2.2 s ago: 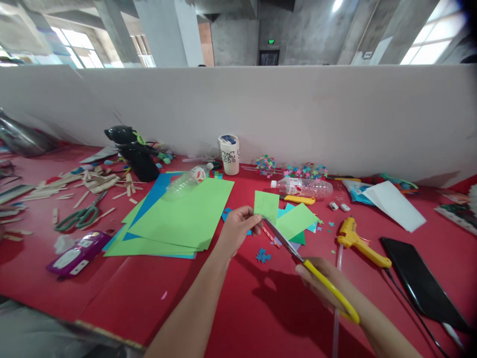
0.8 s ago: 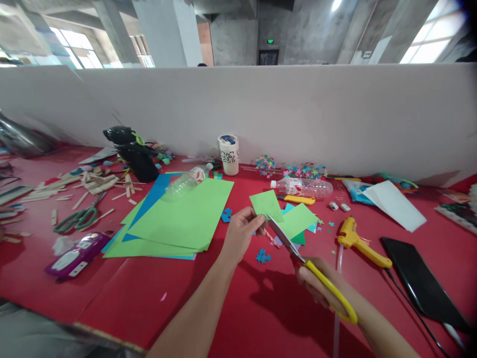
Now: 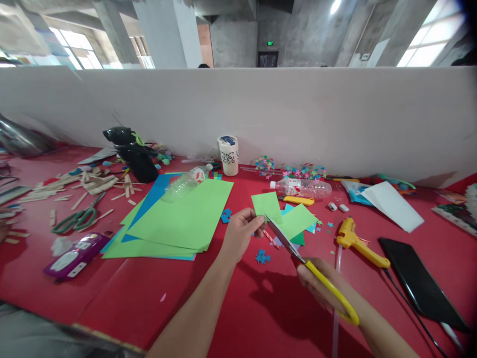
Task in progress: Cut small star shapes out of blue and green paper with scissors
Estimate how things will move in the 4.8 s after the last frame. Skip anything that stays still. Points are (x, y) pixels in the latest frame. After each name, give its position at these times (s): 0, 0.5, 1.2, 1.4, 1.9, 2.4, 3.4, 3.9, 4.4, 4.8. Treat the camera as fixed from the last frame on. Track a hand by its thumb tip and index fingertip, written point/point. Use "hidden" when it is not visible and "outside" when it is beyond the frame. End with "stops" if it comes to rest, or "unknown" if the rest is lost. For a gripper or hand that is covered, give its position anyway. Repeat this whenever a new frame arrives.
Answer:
small light green paper piece: (267, 208) (264, 205) (263, 204) (263, 204) (265, 205) (268, 205) (275, 216) stops
right hand: (296, 264)/(307, 281) (296, 265)/(299, 285) (292, 262)/(298, 284) (291, 261)/(298, 282) (290, 263)/(300, 284) (290, 263)/(299, 283) (294, 269)/(303, 284) stops

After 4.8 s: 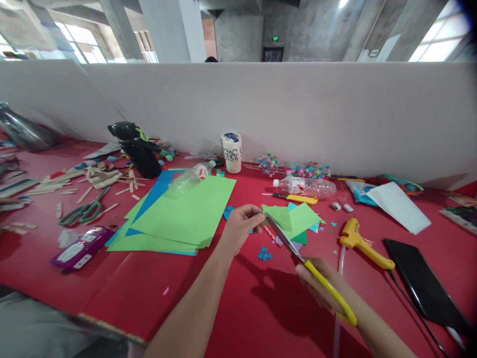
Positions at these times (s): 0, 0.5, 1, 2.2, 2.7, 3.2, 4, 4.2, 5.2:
small light green paper piece: (279, 217) (278, 218) (279, 217) (281, 215) (283, 215) (284, 216) (277, 206) stops

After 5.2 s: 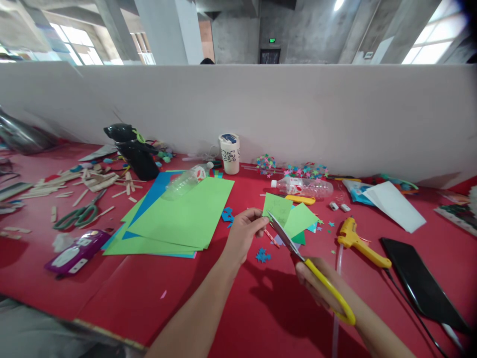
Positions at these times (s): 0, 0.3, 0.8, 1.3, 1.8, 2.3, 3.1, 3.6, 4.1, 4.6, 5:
yellow and red handled scissors: (306, 263) (306, 262) (305, 263) (304, 264) (300, 262) (300, 261) (313, 245) (327, 243) (329, 247) (323, 247) (307, 263)
small light green paper piece: (277, 209) (277, 209) (277, 208) (276, 216) (277, 213) (278, 215) (288, 233) (294, 241) (294, 234) (292, 233) (282, 242)
left hand: (269, 219)/(264, 222) (269, 219)/(264, 222) (268, 219)/(265, 219) (264, 222)/(263, 221) (270, 220)/(266, 224) (272, 222)/(268, 226) (285, 242)/(281, 241) (303, 262)/(298, 263) (300, 250)/(296, 252) (289, 236)/(286, 237) (264, 215)/(261, 217)
right hand: (297, 262)/(305, 280) (296, 263)/(306, 280) (294, 263)/(304, 281) (297, 268)/(305, 283) (288, 261)/(299, 281) (286, 262)/(299, 279) (298, 248)/(309, 264) (305, 246)/(313, 262) (308, 247)/(314, 260) (310, 249)/(312, 261) (299, 271)/(297, 279)

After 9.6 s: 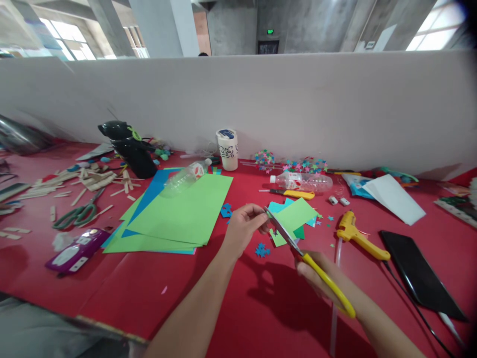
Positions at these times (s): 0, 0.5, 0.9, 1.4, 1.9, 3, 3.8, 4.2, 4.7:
yellow and red handled scissors: (304, 258) (304, 258) (303, 257) (302, 257) (302, 256) (301, 257) (278, 244) (288, 239) (311, 233)
tiny green paper star: (266, 211) (266, 211) (266, 211) (268, 211) (269, 211) (267, 211) (249, 212) (250, 227) (268, 247)
left hand: (268, 216)/(267, 219) (268, 216)/(266, 219) (268, 216)/(267, 219) (270, 217)/(268, 221) (272, 217)/(269, 222) (269, 218)/(267, 223) (249, 218)/(248, 220) (251, 230)/(248, 234) (265, 246)/(260, 249)

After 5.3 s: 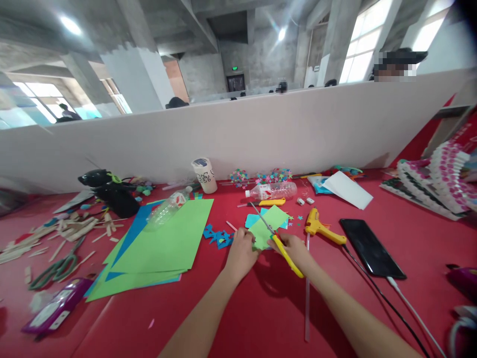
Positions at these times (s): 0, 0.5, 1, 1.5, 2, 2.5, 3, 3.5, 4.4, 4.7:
yellow and red handled scissors: (275, 239) (275, 237) (255, 243) stops
black smartphone: (370, 248) (370, 248) (370, 248) (359, 238) (360, 240) (367, 242) stops
left hand: (258, 251)/(257, 244) (256, 239)/(254, 239) (261, 242)/(262, 237) (256, 240)/(258, 234) stops
right hand: (268, 244)/(281, 251) (271, 243)/(274, 248) (265, 256)/(263, 247) (354, 246)/(373, 238) (356, 251)/(380, 235) (374, 244)/(380, 240) (372, 254)/(368, 242) (370, 257)/(367, 243) (370, 259)/(385, 240) (300, 250)/(294, 243)

